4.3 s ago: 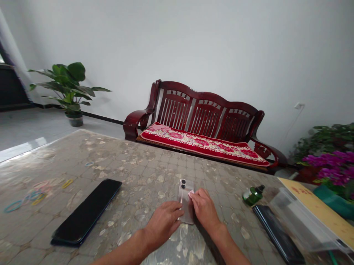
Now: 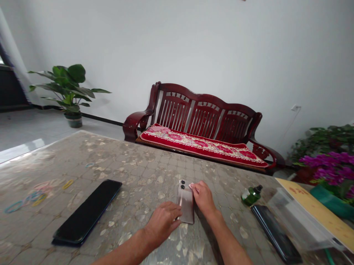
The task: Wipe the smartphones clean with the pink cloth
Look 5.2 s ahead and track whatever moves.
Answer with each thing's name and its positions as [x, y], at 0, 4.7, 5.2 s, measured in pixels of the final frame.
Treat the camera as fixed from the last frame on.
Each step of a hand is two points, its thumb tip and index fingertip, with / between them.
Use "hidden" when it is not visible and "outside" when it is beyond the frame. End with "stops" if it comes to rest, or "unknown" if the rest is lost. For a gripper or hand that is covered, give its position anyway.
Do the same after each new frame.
small pink cloth: [191, 185] [183, 194] [180, 195]
right hand: [193, 186]/[189, 190] [187, 196]/[181, 200] [185, 198]/[180, 201]

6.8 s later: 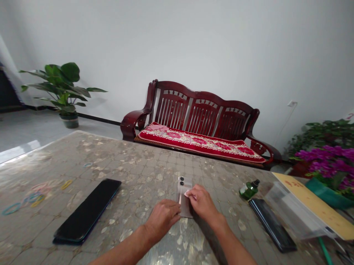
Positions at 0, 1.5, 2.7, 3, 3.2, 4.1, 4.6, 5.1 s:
silver smartphone: [185, 197] [186, 196] [185, 188] [182, 190] [182, 189] [183, 192] [184, 198] [186, 202]
small pink cloth: [188, 194] [199, 193] [201, 188] [196, 190] [194, 189] [193, 191] [192, 194] [190, 196]
left hand: [181, 214]/[182, 216] [177, 207]/[182, 209] [173, 195]/[175, 182] [170, 198]/[175, 184] [171, 199]/[174, 185] [172, 198]/[176, 189] [172, 205]/[176, 193] [175, 211]/[179, 197]
right hand: [191, 195]/[185, 197] [199, 190]/[196, 188] [201, 186]/[199, 184] [198, 192]/[192, 191] [196, 193]/[190, 191] [194, 194]/[188, 194] [194, 198]/[188, 199] [194, 198]/[188, 200]

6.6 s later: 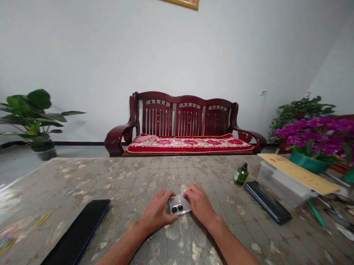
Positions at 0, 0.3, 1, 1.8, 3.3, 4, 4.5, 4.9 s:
small pink cloth: [184, 194] [191, 191] [184, 192] [192, 193] [182, 198] [192, 193] [189, 195] [186, 195]
left hand: [172, 215]/[175, 200] [174, 215]/[175, 201] [173, 215]/[175, 200] [174, 214]/[174, 201] [172, 204]/[173, 196] stops
right hand: [188, 194]/[183, 197] [193, 191]/[188, 194] [187, 192]/[184, 195] [197, 194]/[192, 196] [187, 199]/[181, 201] [196, 195]/[189, 196] [195, 197]/[187, 197] [192, 199]/[184, 199]

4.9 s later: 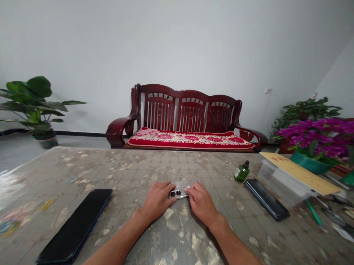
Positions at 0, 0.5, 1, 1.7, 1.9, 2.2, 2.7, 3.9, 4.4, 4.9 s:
silver smartphone: [183, 189] [183, 189] [183, 189] [183, 190] [183, 190] [183, 190] [183, 190] [184, 190] [179, 192] [176, 193]
small pink cloth: [187, 189] [192, 187] [193, 187] [179, 194] [185, 193] [183, 195] [186, 194] [192, 183] [187, 191] [182, 193]
left hand: [173, 198]/[176, 188] [174, 197]/[176, 189] [174, 198]/[176, 189] [175, 198]/[176, 189] [174, 198]/[176, 189] [174, 198]/[176, 189] [173, 198]/[176, 189] [173, 197]/[176, 189] [167, 186]/[170, 182] [172, 193]/[173, 182]
right hand: [192, 193]/[185, 193] [197, 191]/[189, 191] [197, 191]/[190, 191] [183, 197]/[178, 200] [190, 194]/[184, 198] [188, 196]/[182, 200] [191, 194]/[187, 200] [197, 183]/[190, 185] [192, 191]/[185, 193] [186, 195]/[179, 196]

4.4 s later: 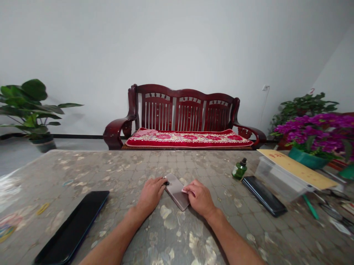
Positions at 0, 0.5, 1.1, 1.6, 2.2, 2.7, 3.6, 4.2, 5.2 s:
small pink cloth: [184, 190] [179, 193] [178, 190] [178, 190] [175, 191] stops
left hand: [164, 186]/[168, 182] [170, 193]/[171, 182] [165, 188]/[171, 181] [163, 188]/[171, 181] [165, 187]/[171, 181] stops
right hand: [190, 190]/[182, 192] [184, 194]/[177, 195] [182, 192]/[176, 194] [182, 191]/[176, 194] [179, 192]/[174, 196] [177, 194]/[173, 198] [177, 194]/[173, 197] [176, 196]/[172, 199] [178, 193]/[174, 197]

